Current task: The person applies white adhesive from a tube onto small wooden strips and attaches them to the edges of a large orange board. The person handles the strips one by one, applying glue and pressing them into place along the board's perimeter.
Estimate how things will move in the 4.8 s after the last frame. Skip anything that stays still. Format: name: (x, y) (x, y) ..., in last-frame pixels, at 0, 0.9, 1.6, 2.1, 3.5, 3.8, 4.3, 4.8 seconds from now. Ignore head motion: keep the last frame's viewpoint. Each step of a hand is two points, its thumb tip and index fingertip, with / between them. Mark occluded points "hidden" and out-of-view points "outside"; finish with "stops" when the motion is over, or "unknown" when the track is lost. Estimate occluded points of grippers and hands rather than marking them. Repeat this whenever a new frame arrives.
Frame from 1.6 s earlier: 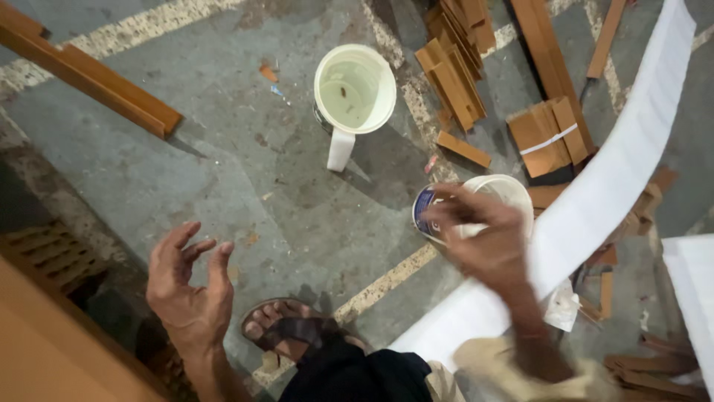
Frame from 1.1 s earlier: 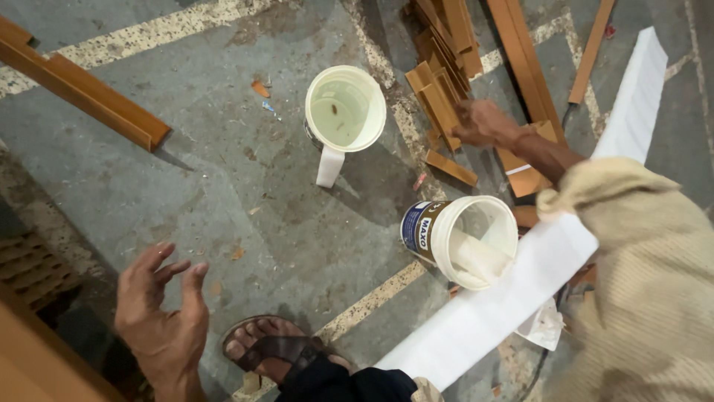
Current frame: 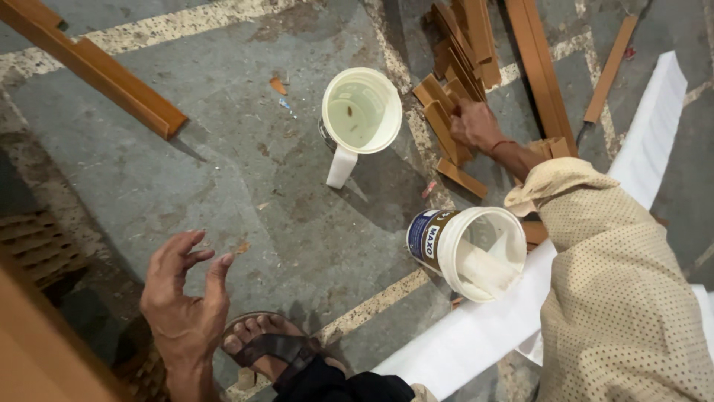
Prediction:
short brown angled strip: hidden (485, 134) (286, 215) (273, 230) stops
short brown angled strip: hidden (496, 148) (314, 273) (279, 290) (245, 227) (248, 219) (251, 198) (260, 187)
left hand: (225, 257)/(199, 234) (226, 255)/(200, 232) (253, 271)/(190, 242) (249, 273)/(250, 262) (211, 211)/(221, 208) (220, 215)/(232, 213) (239, 229)/(246, 224) (250, 234)/(246, 214)
right hand: (450, 114)/(453, 102) (472, 131)/(479, 129) (298, 273)/(290, 255) (268, 319)/(256, 280) (265, 267)/(262, 240) (255, 257)/(256, 251) (252, 236)/(247, 228) (259, 194)/(249, 202)

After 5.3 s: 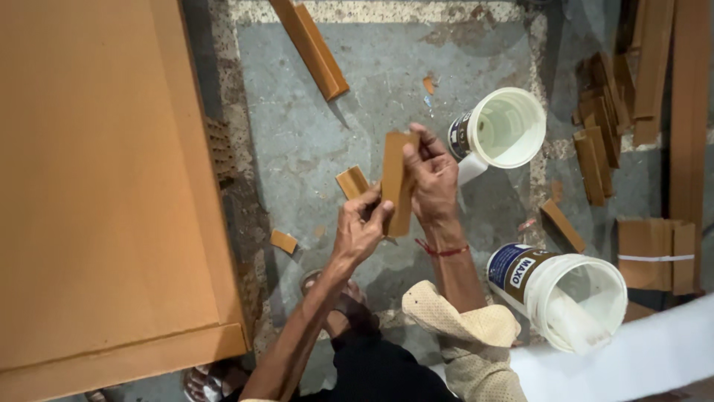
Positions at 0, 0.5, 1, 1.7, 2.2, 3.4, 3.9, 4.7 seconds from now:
short brown angled strip: (398, 182) (385, 167) (421, 133) (403, 150) stops
left hand: (387, 202)/(387, 179) (382, 196)/(379, 174) (396, 219)/(392, 206) (407, 268)/(420, 197) (421, 265)/(433, 256) outside outside/(573, 371) (324, 257)/(226, 162)
right hand: (409, 144)/(410, 129) (380, 167)/(389, 144) (420, 114)/(423, 102) outside outside outside outside (389, 115)/(410, 87)

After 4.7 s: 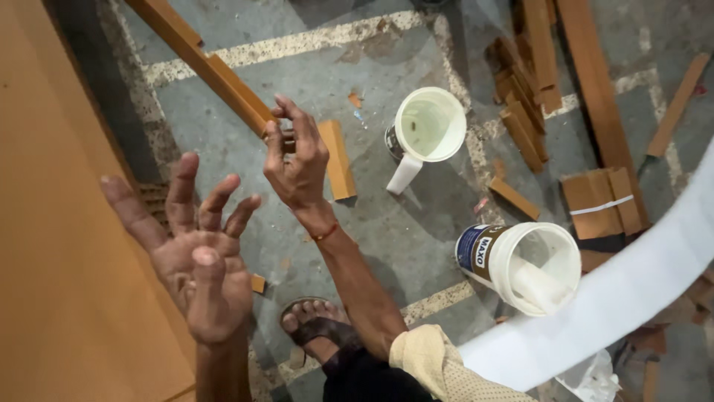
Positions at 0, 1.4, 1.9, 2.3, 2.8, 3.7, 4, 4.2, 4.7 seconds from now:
short brown angled strip: hidden (300, 233) (301, 240) (316, 227) (371, 116) (343, 168) (348, 207) (356, 211) (375, 215)
white foam applicator strip: (404, 174) (404, 174) (425, 183) (433, 124) (421, 123) (471, 121) (475, 143) (470, 148) (430, 187)
left hand: (211, 244)/(113, 192) (292, 211)/(309, 208) (286, 235)/(324, 232) (304, 229)/(336, 232) (403, 137)/(385, 142) (371, 180)/(356, 179) (356, 224)/(356, 218) (353, 230)/(360, 226) (322, 245)/(375, 236)
right hand: (270, 124)/(278, 96) (373, 212)/(382, 208) (424, 197)/(434, 189) (438, 125)/(439, 109) (422, 126)/(414, 111) (495, 108)/(487, 105) (503, 123)/(489, 130) (492, 130)/(481, 142) (450, 179)/(439, 175)

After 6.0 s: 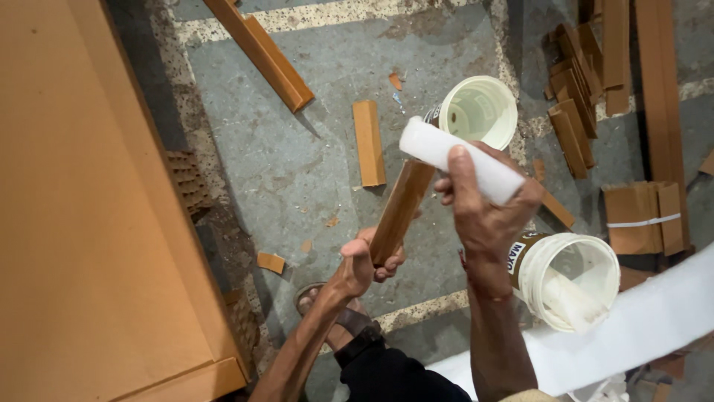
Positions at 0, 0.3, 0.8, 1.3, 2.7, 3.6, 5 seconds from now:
short brown angled strip: (400, 210) (395, 207) (389, 206) (386, 203) (377, 199) (368, 197) (372, 194)
white foam applicator strip: (461, 161) (467, 182) (464, 167) (452, 166) (458, 171) (438, 176) (400, 234)
left hand: (343, 245)/(416, 214) (341, 243)/(406, 226) (327, 239)/(391, 244) (328, 235)/(389, 242) (343, 242)/(387, 205) (349, 221)/(378, 225) (311, 232)/(379, 235)
right hand: (462, 154)/(466, 146) (465, 174)/(470, 169) (458, 169)/(457, 164) (447, 167)/(450, 159) (439, 173)/(450, 163) (425, 181)/(433, 166) (402, 224)/(401, 215)

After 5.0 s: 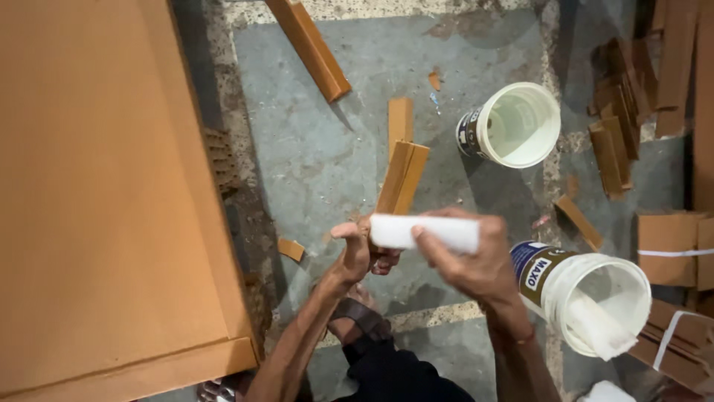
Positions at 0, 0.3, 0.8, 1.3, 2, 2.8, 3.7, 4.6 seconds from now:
short brown angled strip: (398, 190) (392, 197) (370, 197) (359, 195) (359, 211) (343, 205) (340, 199) (332, 186)
white foam applicator strip: (425, 233) (437, 173) (407, 222) (398, 222) (379, 186) (388, 255) (379, 207) (418, 234)
left hand: (334, 221)/(399, 232) (333, 226)/(401, 223) (308, 186)/(386, 165) (327, 173)/(365, 154) (319, 175)/(365, 162) (310, 171)/(349, 161) (296, 157)/(344, 145) (296, 149)/(333, 135)
right hand: (428, 224)/(427, 214) (434, 172)/(436, 165) (401, 220)/(404, 212) (393, 227)/(397, 219) (367, 183)/(375, 178) (383, 264)/(384, 253) (373, 213)/(380, 200) (403, 238)/(404, 224)

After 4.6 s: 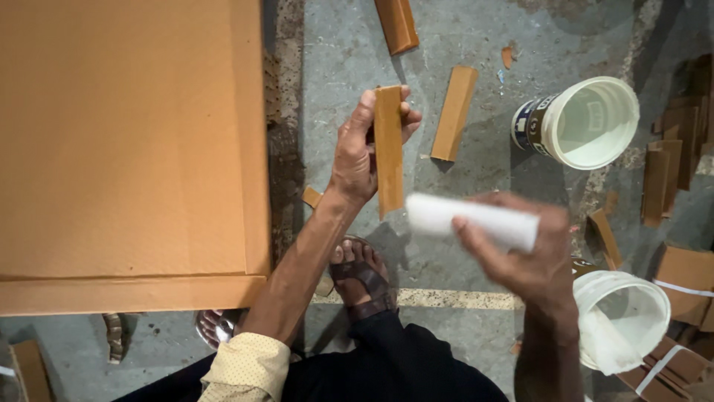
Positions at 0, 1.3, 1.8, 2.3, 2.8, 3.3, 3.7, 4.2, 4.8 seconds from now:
short brown angled strip: (388, 150) (383, 130) (390, 150) (389, 157) (392, 157) (396, 154) (399, 148) (384, 141) (373, 135)
white foam applicator strip: (472, 221) (562, 173) (595, 110) (635, 131) (689, 151) (618, 188) (449, 190) (462, 204) (475, 203)
small white glue bucket: (579, 123) (579, 123) (579, 123) (600, 142) (577, 129) stops
left hand: (363, 100)/(402, 94) (350, 74)/(391, 67) (361, 94)/(403, 95) (363, 101)/(400, 103) (367, 101)/(405, 102) (366, 96)/(411, 101) (366, 96)/(403, 88) (355, 89)/(392, 80) (339, 82)/(380, 76)
right hand: (456, 222)/(458, 207) (551, 172)/(575, 154) (574, 113)/(590, 109) (604, 132)/(626, 121) (681, 150)/(682, 152) (615, 181)/(604, 180) (441, 196)/(453, 178) stops

